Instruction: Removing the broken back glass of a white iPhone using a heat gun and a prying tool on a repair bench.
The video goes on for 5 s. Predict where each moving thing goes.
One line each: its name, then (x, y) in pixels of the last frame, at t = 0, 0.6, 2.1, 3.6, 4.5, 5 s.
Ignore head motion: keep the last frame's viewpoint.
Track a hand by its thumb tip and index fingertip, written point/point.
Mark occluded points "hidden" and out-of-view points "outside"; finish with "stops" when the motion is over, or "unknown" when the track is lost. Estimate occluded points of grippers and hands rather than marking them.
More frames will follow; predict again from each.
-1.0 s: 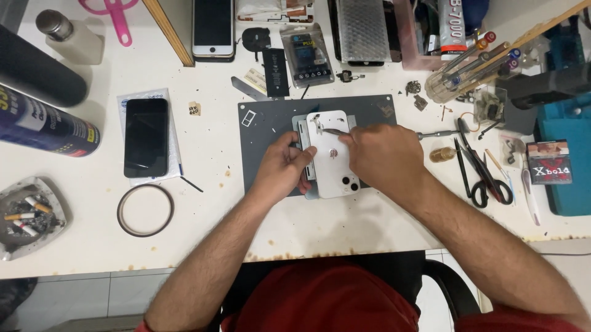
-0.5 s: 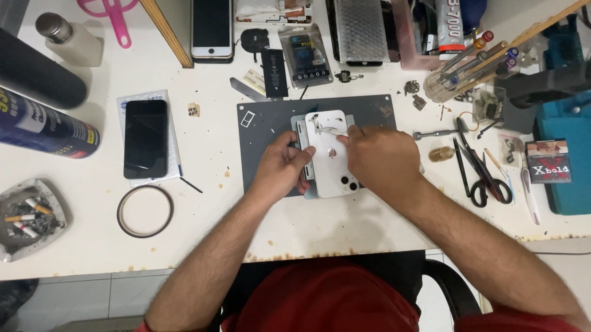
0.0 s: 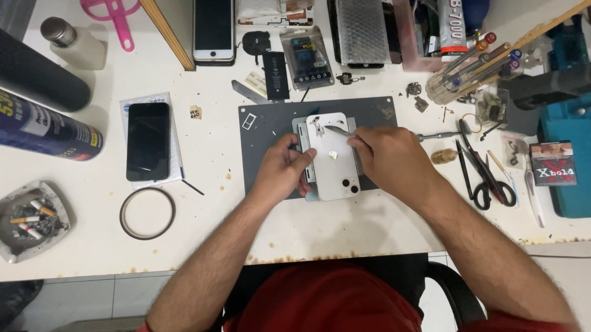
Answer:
metal prying blade tool: (345, 134) (347, 136) (345, 136) (357, 122) (333, 147) (333, 145)
left hand: (310, 154)/(308, 149) (310, 153)/(308, 149) (311, 153)/(309, 148) (314, 151)/(309, 149) (317, 157)/(317, 163) (319, 157)/(318, 163)
right hand: (357, 139)/(359, 134) (358, 141)/(362, 136) (355, 140)/(359, 136) (371, 128)/(369, 136) (355, 167)/(347, 155) (357, 168)/(350, 155)

